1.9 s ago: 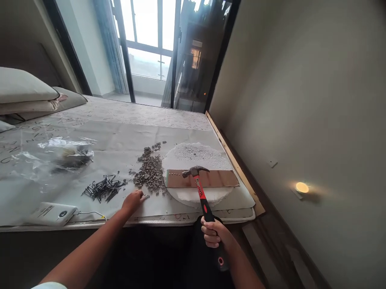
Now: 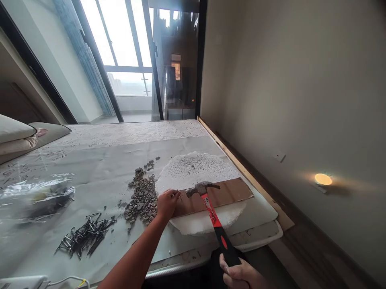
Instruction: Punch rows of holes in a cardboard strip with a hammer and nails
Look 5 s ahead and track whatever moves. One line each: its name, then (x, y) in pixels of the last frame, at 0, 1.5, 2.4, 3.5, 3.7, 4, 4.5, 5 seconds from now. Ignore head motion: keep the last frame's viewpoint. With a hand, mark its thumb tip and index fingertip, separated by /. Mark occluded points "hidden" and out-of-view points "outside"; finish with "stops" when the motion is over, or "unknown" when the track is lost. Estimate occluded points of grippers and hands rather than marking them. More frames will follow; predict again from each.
red and black claw hammer: (215, 221) (205, 212) (197, 228) (221, 235) (221, 232) (224, 228) (226, 224) (225, 226)
steel nail: hidden hidden hidden (137, 244) (131, 228) (165, 196) (188, 191) (189, 192)
left hand: (180, 193)/(181, 196) (182, 199)/(184, 202) (169, 199)/(170, 194) (136, 241)/(140, 243) (138, 225)/(141, 223) (170, 192)/(168, 203) (185, 189)/(186, 196) (186, 190)/(183, 199)
right hand: (233, 273)/(230, 273) (207, 260)/(220, 260) (203, 271)/(217, 270) (230, 286)/(232, 283) (232, 283)/(234, 281) (234, 281)/(236, 279) (236, 275)/(237, 275) (237, 278)/(237, 276)

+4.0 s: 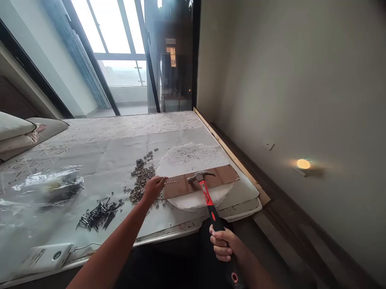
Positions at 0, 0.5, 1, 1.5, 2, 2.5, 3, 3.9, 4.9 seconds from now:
red and black claw hammer: (209, 202) (211, 200) (211, 201) (205, 200) (196, 190) (192, 196) (192, 197) (204, 209) (212, 201)
steel nail: (162, 180) (182, 176) (182, 177) (180, 181) (176, 183) (175, 185) (172, 186) (172, 186) hidden
steel nail: (144, 218) (144, 218) (144, 218) (144, 218) (144, 218) (144, 218) (144, 218) (145, 218) (181, 177)
left hand: (166, 178)/(165, 186) (180, 175)/(180, 181) (181, 176)/(178, 184) (181, 179)/(180, 185) (180, 181)/(180, 187) (180, 182)/(180, 188) (174, 183)/(177, 179) (144, 219)/(146, 222) (181, 175)/(181, 182)
right hand: (214, 235)/(216, 235) (216, 231)/(217, 232) (216, 233)/(217, 233) (208, 229)/(215, 231) (199, 222)/(206, 221) (197, 224)/(206, 223) (196, 225)/(206, 224) (210, 240)/(213, 241) (218, 234)/(218, 234)

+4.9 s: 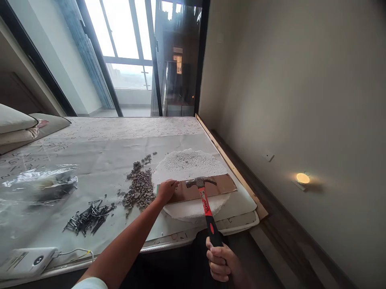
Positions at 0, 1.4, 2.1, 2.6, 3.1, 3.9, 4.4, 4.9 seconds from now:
red and black claw hammer: (207, 212) (187, 206) (187, 206) (185, 211) (186, 187) (187, 166) stops
left hand: (178, 182)/(177, 189) (178, 187)/(179, 193) (178, 189)/(178, 195) (160, 185)/(165, 181) (142, 212)/(147, 207) (150, 211)/(154, 208) (162, 203)/(165, 199) (161, 204)/(164, 201)
right hand: (212, 250)/(212, 249) (196, 235)/(205, 236) (194, 236)/(204, 237) (190, 238)/(201, 238) unknown

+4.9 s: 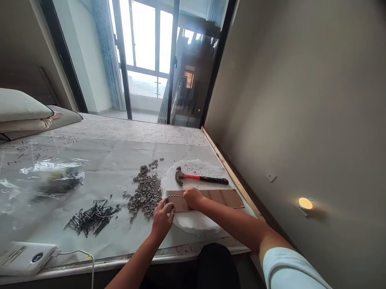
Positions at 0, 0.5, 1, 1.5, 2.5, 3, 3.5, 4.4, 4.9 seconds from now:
left hand: (172, 209)/(174, 207) (170, 210)/(173, 208) (168, 210)/(171, 207) (170, 207)/(172, 205) (173, 203)/(173, 200) (174, 202)/(173, 199) (172, 208)/(173, 206) (180, 210)/(183, 211) (177, 218)/(182, 215)

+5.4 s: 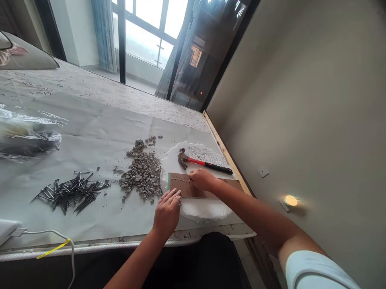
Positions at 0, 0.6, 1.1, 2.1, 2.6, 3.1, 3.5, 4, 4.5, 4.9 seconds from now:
small bunch of steel nails: (180, 201) (176, 197) (173, 202) (172, 198) (170, 195) (166, 199) (169, 200) (168, 199) (169, 194) (165, 197)
left hand: (179, 202)/(184, 200) (179, 199)/(184, 203) (173, 202)/(178, 198) (171, 200)/(177, 193) (171, 198)/(175, 205) (167, 200)/(172, 201) (169, 200)/(175, 192) (169, 199)/(175, 192) (168, 194)/(171, 202) (167, 197)/(170, 198)
right hand: (191, 181)/(192, 182) (177, 197)/(178, 198) (191, 183)/(191, 186) (189, 178)/(189, 179) (171, 198)/(172, 198) (187, 180)/(188, 184) (187, 182)/(185, 184) (187, 174)/(186, 174) (171, 195)/(171, 196) (186, 175)/(186, 178)

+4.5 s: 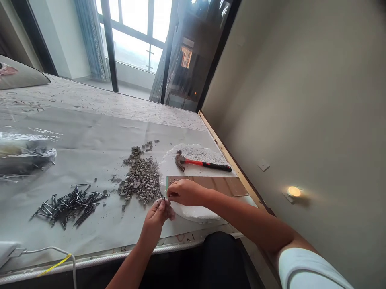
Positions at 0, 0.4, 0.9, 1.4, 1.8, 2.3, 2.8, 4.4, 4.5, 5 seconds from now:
small bunch of steel nails: (166, 200) (163, 204) (167, 205) (167, 205) (166, 202) (163, 202) (161, 203) (158, 202) (157, 202) (164, 199)
left hand: (165, 200)/(169, 208) (164, 203)/(169, 203) (168, 206)/(173, 198) (167, 206)/(173, 197) (166, 204)/(171, 197) (164, 203)/(162, 210) (163, 203)/(168, 197) (160, 200)/(163, 205) (159, 200)/(162, 204) (165, 200)/(170, 192)
right hand: (169, 200)/(169, 201) (184, 178)/(184, 182) (184, 184)/(183, 186) (181, 183)/(183, 184) (182, 172)/(182, 174) (164, 202)/(167, 201) (180, 185)/(179, 187) stops

